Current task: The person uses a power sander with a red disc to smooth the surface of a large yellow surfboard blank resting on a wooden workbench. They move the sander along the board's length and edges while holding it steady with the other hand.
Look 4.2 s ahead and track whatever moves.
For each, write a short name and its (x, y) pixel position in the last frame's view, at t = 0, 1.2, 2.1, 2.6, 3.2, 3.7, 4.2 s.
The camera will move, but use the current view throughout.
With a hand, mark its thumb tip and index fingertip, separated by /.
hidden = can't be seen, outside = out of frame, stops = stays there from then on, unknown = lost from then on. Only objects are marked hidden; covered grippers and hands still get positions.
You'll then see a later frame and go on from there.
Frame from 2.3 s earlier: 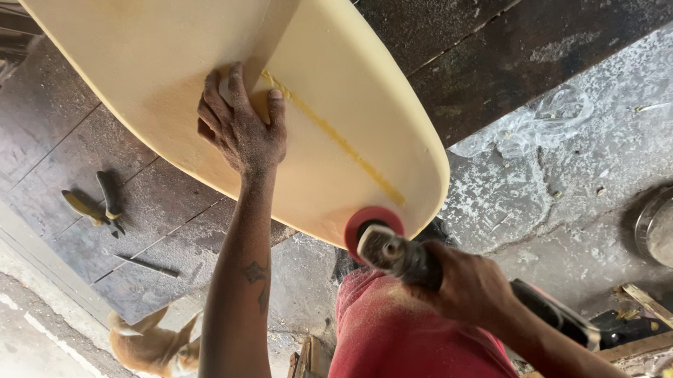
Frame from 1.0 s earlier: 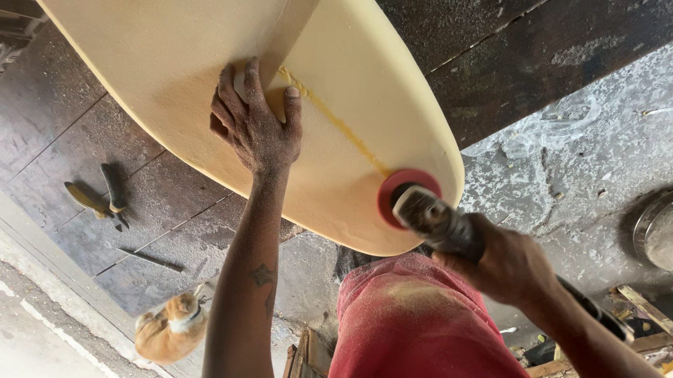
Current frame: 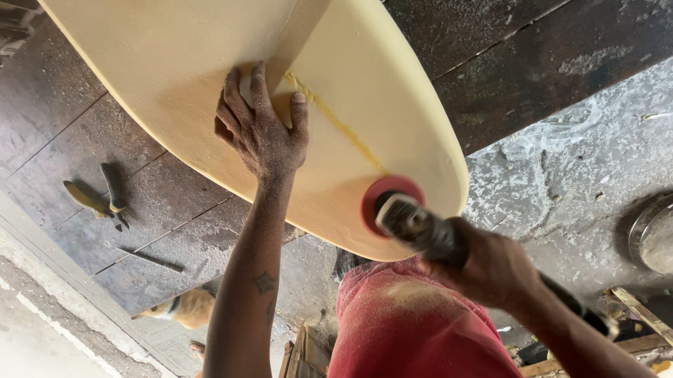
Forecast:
power sander with red disc: (442, 242) (428, 262) (411, 259) (446, 239) (355, 281) (381, 275) (419, 259)
large yellow foam board blank: (282, 86) (285, 90) (287, 89) (287, 85) (273, 75) (272, 68) (268, 67)
left hand: (298, 91)/(255, 64) (302, 96)/(260, 67) (299, 94)/(259, 65) (300, 88)/(261, 60) (291, 74)/(255, 43) stops
right hand: (426, 265)/(439, 237) (408, 281)/(423, 251) (394, 280)/(408, 247) (430, 265)/(446, 233) (339, 297)/(359, 265) (358, 292)/(382, 263) (394, 275)/(428, 252)

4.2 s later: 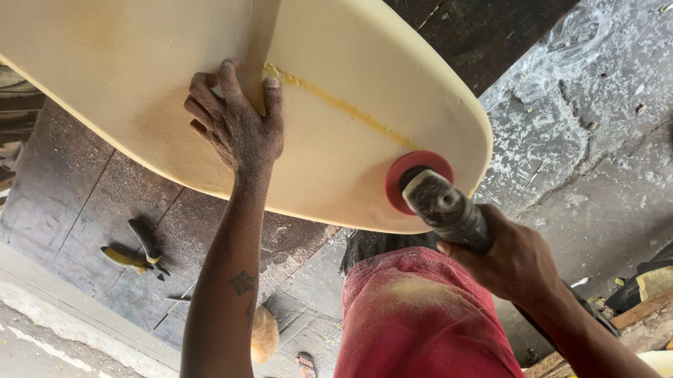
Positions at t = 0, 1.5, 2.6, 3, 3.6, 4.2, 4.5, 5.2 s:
power sander with red disc: (463, 225) (491, 237) (542, 234) (603, 192) (628, 192) (571, 236) (474, 225) (409, 253)
large yellow foam board blank: (252, 82) (246, 73) (254, 70) (259, 73) (271, 58) (329, 17) (337, 21) (350, 42)
left hand: (272, 79)/(230, 62) (268, 76)/(225, 60) (269, 78)/(237, 58) (317, 191)/(286, 196) (328, 191)/(266, 187) (252, 106)/(214, 60) (259, 108)/(207, 93) (267, 129)/(221, 122)
right hand: (441, 248)/(469, 215) (464, 256)/(495, 227) (518, 256)/(544, 233) (570, 212)/(590, 194) (598, 219)/(617, 201) (541, 256)/(561, 235) (459, 251)/(480, 222) (401, 278)/(407, 242)

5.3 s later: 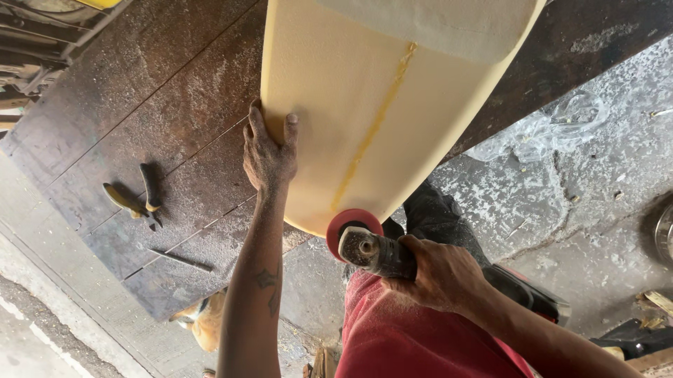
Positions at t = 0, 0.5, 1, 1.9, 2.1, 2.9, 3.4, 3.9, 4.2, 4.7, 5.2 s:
power sander with red disc: (395, 259) (424, 244) (469, 206) (411, 259) (398, 271) (468, 218) (535, 156) (407, 264) (425, 254) (476, 204) (547, 138)
large yellow foam board blank: (389, 63) (391, 69) (391, 77) (396, 72) (396, 73) (391, 79) (394, 79) (405, 74) (410, 75) (404, 78) (409, 74)
left hand: (293, 118)/(251, 101) (291, 127)/(250, 110) (290, 134)/(249, 121) (292, 129)/(252, 115) (294, 127)/(251, 111) (287, 134)/(245, 119) (289, 137)/(247, 124) (300, 129)/(257, 115) (303, 128)/(261, 113) (297, 135)/(254, 122) (300, 133)/(256, 121)
right hand: (387, 283)/(400, 252) (414, 267)/(427, 236) (450, 231)/(468, 201) (401, 278)/(405, 241) (388, 287)/(391, 256) (451, 243)/(463, 210) (509, 183)/(530, 146) (397, 283)/(396, 246) (416, 276)/(425, 241) (454, 229)/(472, 195) (518, 168)/(547, 140)

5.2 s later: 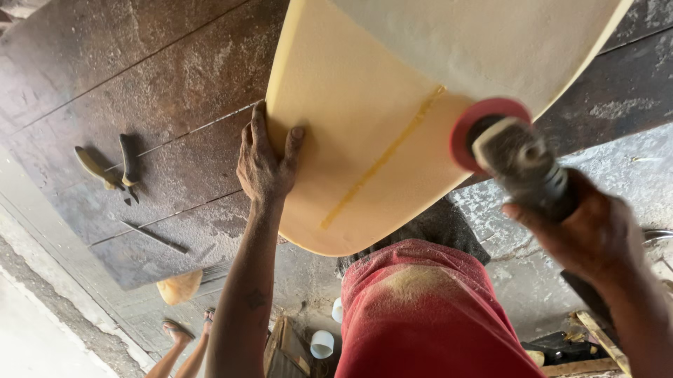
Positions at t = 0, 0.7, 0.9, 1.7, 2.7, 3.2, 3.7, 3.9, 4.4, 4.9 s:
power sander with red disc: (542, 187) (378, 284) (390, 276) (479, 215) (379, 278) (431, 240) (503, 196) (546, 163) (389, 274) (393, 269)
large yellow foam board blank: (425, 88) (436, 88) (434, 87) (432, 88) (437, 86) (438, 88) (432, 90) (436, 89) (442, 87) (443, 89)
left hand: (300, 127)/(255, 102) (312, 119)/(266, 92) (313, 119)/(267, 90) (304, 128)/(259, 103) (315, 127)/(280, 96) (312, 131)/(276, 100) (310, 137)/(271, 105) (312, 138)/(276, 106) (319, 133)/(284, 102) (321, 132)/(283, 101)
right hand: (507, 209)/(540, 187) (366, 302)/(373, 266) (376, 297)/(391, 262) (456, 240)/(479, 205) (368, 297)/(374, 262) (411, 266)/(428, 230) (477, 220)/(502, 185) (514, 196)/(545, 164) (377, 293)/(380, 253) (378, 290)/(391, 251)

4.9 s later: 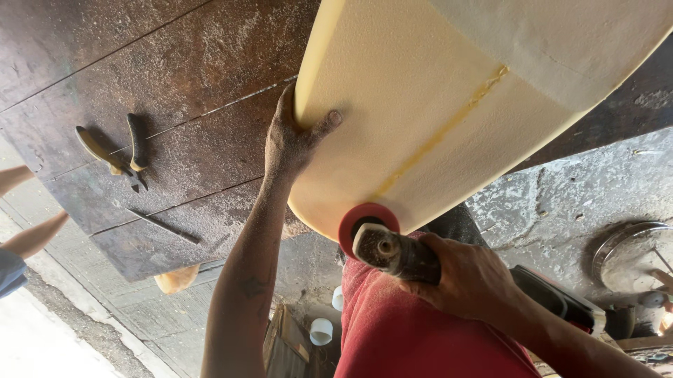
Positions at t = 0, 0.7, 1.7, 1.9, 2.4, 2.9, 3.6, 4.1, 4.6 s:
power sander with red disc: (416, 260) (506, 199) (387, 279) (388, 277) (427, 249) (484, 214) (443, 246) (400, 270) (475, 217)
right hand: (401, 282)/(413, 242) (483, 229)/(503, 192) (368, 298)/(386, 264) (370, 296)/(388, 259) (407, 272)/(428, 235) (458, 242)/(480, 204) (428, 267)/(442, 229) (387, 292)/(399, 250) (450, 244)/(475, 204)

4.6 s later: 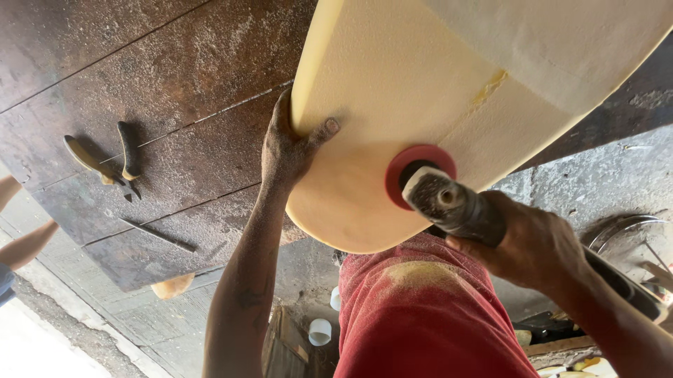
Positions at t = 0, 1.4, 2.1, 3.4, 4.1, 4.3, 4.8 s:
power sander with red disc: (473, 218) (509, 186) (484, 205) (461, 217) (507, 180) (494, 182) (452, 215)
large yellow foam board blank: (473, 76) (471, 77) (472, 81) (474, 84) (475, 86) stops
left hand: (342, 125)/(297, 86) (335, 138)/(291, 99) (333, 144)/(292, 105) (330, 153)/(293, 114) (331, 157)/(292, 117) (330, 158)/(292, 120) (307, 142)/(286, 122)
right hand: (449, 246)/(473, 205) (483, 213)/(503, 176) (467, 233)/(483, 199) (446, 238)/(463, 201) (477, 207)/(503, 164) (465, 213)/(488, 172) (432, 236)/(452, 199)

